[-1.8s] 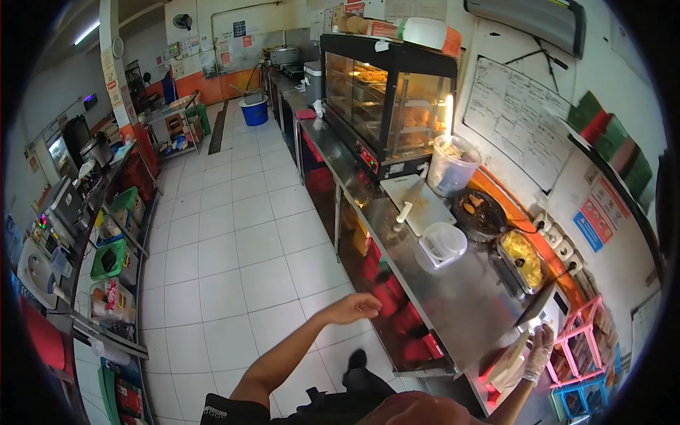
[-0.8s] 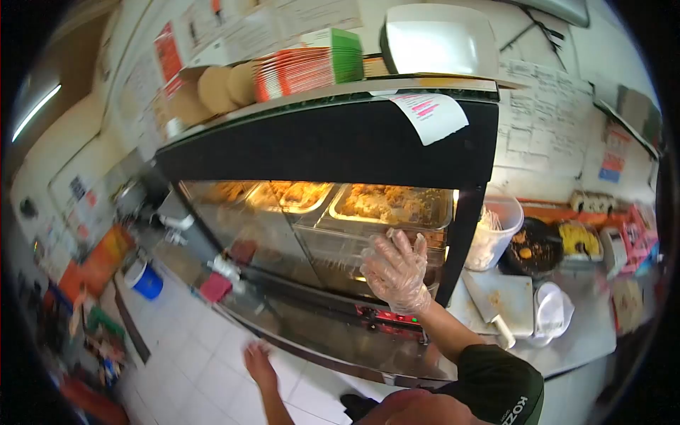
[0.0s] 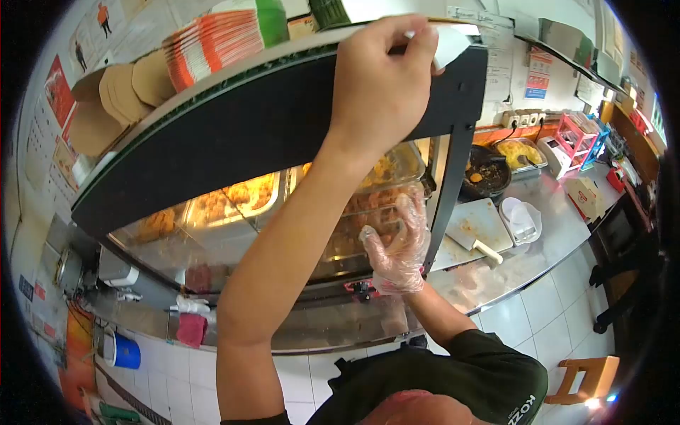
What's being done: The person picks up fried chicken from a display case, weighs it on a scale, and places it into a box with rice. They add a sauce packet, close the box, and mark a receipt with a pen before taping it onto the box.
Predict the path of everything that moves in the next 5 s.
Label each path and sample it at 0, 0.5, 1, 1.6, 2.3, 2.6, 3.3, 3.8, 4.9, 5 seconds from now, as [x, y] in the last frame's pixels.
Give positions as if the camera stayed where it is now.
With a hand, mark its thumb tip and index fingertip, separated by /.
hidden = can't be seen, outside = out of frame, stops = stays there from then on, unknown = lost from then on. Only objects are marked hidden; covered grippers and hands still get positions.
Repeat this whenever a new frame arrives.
white paper receipt with pink marks: [446, 45] [295, 221] [322, 347] [313, 344] [298, 365] [294, 361] [299, 368] [298, 371] [292, 369] [291, 369]
pair of dark fried chicken pieces: hidden hidden hidden hidden hidden [316, 214] hidden hidden [308, 198] [301, 206]
left hand: [435, 32]/[431, 32] [313, 271]/[315, 266] [318, 357]/[315, 347] [310, 356]/[307, 346] [302, 377]/[296, 369] [297, 374]/[292, 365] [299, 379]/[295, 370] [296, 380]/[292, 371] stops
right hand: [369, 231]/[401, 200] [338, 296]/[332, 267] [304, 295]/[304, 258] [322, 220]/[319, 203] [285, 212]/[280, 183] [307, 196]/[303, 201] [300, 214]/[307, 194] [371, 180]/[368, 165] [301, 207]/[300, 191] [289, 215]/[294, 193]

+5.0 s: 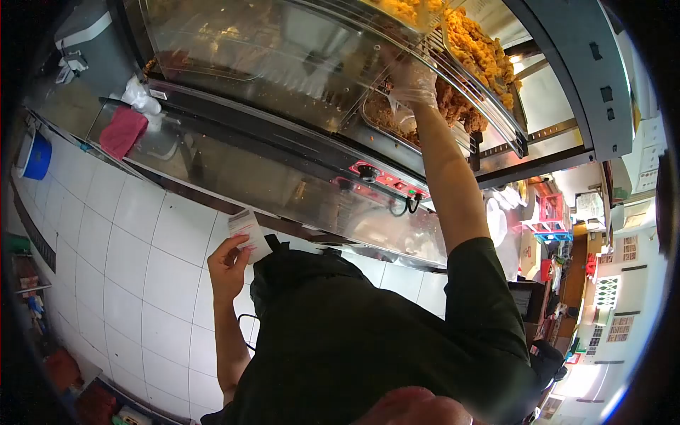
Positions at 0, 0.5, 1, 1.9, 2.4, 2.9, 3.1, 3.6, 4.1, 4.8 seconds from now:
white paper receipt with pink marks: [248, 236] [270, 213] [351, 218] [488, 255] [483, 258] [486, 261] [495, 261] [500, 255] stops
pair of dark fried chicken pieces: [399, 58] [443, 108] [495, 254] [524, 249] [537, 266] [550, 239] [540, 232] [537, 227] [536, 230] [542, 227]
left hand: [248, 251]/[247, 238] [266, 238]/[268, 226] [342, 236]/[345, 229] [490, 253]/[491, 243] [486, 253]/[492, 235] [487, 258]/[494, 239] [496, 259]/[497, 248] [499, 261]/[501, 244] stops
right hand: [382, 55]/[400, 42] [455, 120]/[425, 108] [481, 257]/[466, 253] [511, 242]/[503, 236] [522, 263]/[515, 257] [531, 227]/[524, 222] [520, 222]/[514, 215] [514, 222]/[511, 212] [513, 223]/[512, 212] [524, 213]/[521, 200]

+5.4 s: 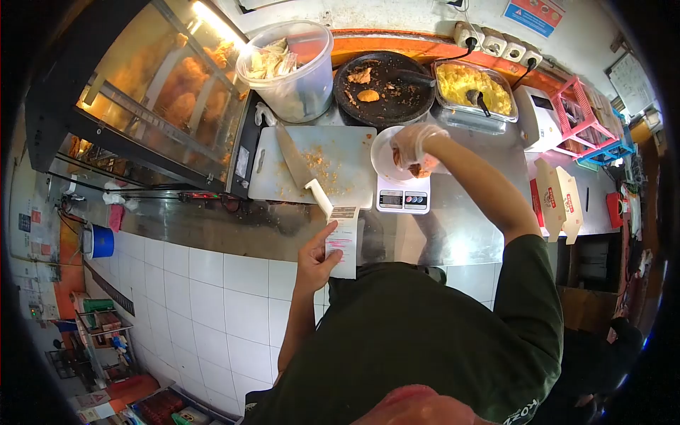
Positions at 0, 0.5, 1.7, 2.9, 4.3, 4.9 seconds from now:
white paper receipt with pink marks: [342, 241] [359, 240] [578, 214] [592, 208] [576, 211] [567, 215]
pair of dark fried chicken pieces: [411, 164] [556, 193] [571, 195] [605, 197] [567, 196] [571, 194]
left hand: [339, 252]/[335, 222] [353, 245]/[352, 214] [575, 233]/[577, 199] [589, 228]/[590, 193] [575, 232]/[573, 196] [567, 237]/[565, 201]
right hand: [410, 164]/[405, 155] [540, 184]/[528, 174] [551, 176]/[561, 167] [561, 192]/[562, 185] [538, 187]/[535, 181] [544, 186]/[540, 180]

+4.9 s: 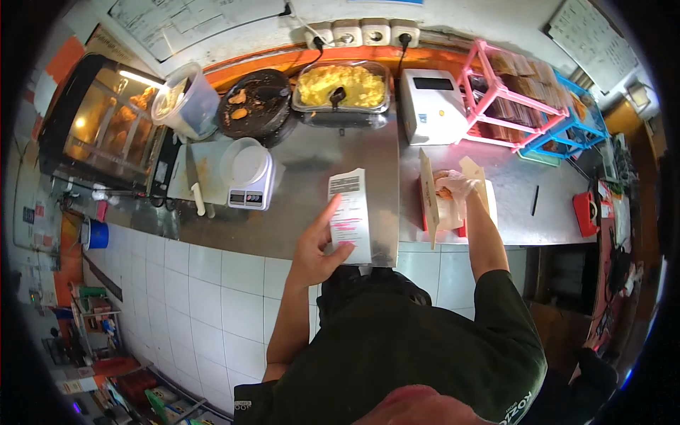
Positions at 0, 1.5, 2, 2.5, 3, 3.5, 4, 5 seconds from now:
white paper receipt with pink marks: [350, 217] [285, 240] [158, 306] [122, 295] [106, 266] [67, 174] [70, 173] [86, 216]
sliding glass door: hidden hidden [77, 177] [77, 177] [77, 177] [73, 174] [69, 175] [69, 192]
pair of dark fried chicken pieces: [444, 192] [421, 180] [99, 273] [85, 179] [81, 174] hidden hidden hidden
red and cream cardboard takeaway box: [452, 198] [431, 204] stops
left hand: [354, 247]/[340, 198] [288, 263]/[274, 223] [165, 317]/[151, 299] [125, 301]/[117, 292] [106, 270]/[105, 266] [76, 180]/[68, 178] [73, 190]/[69, 177] [88, 226]/[86, 217]
right hand: [433, 184]/[431, 178] [453, 186]/[446, 159] [135, 256]/[130, 241] [94, 177]/[92, 166] [101, 161]/[106, 144] [106, 212]/[102, 202] [92, 238]/[94, 236] [83, 165]/[86, 161]

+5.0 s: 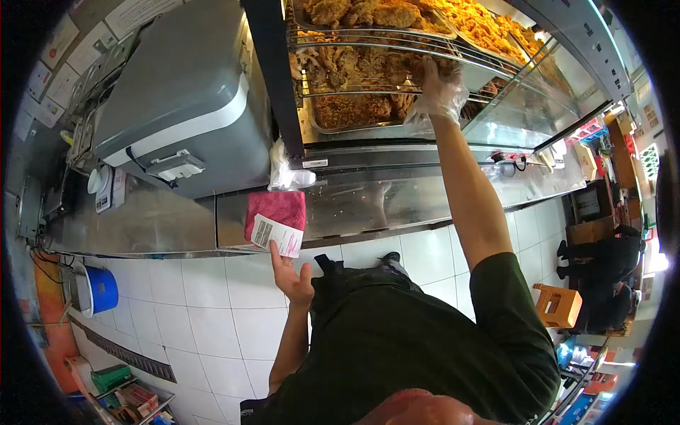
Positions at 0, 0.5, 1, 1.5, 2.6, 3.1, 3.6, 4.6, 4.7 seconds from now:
white paper receipt with pink marks: [276, 236] [283, 228] [267, 251] [274, 237] [272, 239] [272, 243] [274, 252] [264, 242] [261, 247]
golden fried chicken piece: hidden hidden hidden hidden hidden hidden [389, 48] [344, 202] [343, 196]
left hand: [306, 264]/[271, 241] [310, 258]/[277, 233] [298, 275]/[263, 256] [303, 267]/[269, 243] [301, 268]/[269, 243] [300, 272]/[268, 248] [301, 278]/[270, 257] [263, 259]/[255, 242] [260, 265]/[250, 247]
right hand: [428, 61]/[444, 61] [421, 70]/[438, 68] [363, 44]/[370, 33] [344, 50]/[355, 26] [381, 44]/[387, 30] [374, 52]/[368, 41] [384, 34]/[395, 29] [334, 208]/[338, 183] [333, 204]/[335, 178]

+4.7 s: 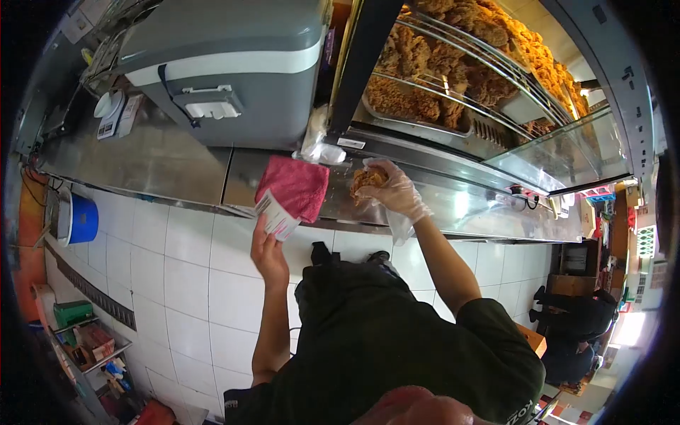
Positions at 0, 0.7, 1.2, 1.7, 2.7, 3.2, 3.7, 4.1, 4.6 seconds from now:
white paper receipt with pink marks: [276, 216] [283, 214] [282, 220] [267, 221] [283, 210] [281, 217] [289, 215] [289, 218] [341, 205]
golden fried chicken piece: [368, 184] [429, 111] [418, 106] [418, 106] [397, 103] [386, 102] [381, 100] [391, 104] [404, 125]
golden fried chicken piece: hidden hidden hidden [465, 67] [434, 112] [400, 94] [397, 93] [411, 100] [432, 111]
left hand: [272, 235]/[264, 213] [278, 235]/[271, 213] [278, 240]/[269, 220] [267, 242]/[257, 221] [285, 234]/[275, 210] [278, 238]/[271, 215] [285, 235]/[278, 211] [286, 239]/[278, 214] [334, 228]/[327, 201]
right hand: [365, 190]/[372, 164] [425, 114]/[434, 103] [464, 39]/[469, 32] [473, 47]/[472, 41] [425, 118]/[445, 99] [387, 104]/[395, 96] [388, 110]/[397, 104] [401, 115]/[406, 92] [425, 149]/[428, 115]

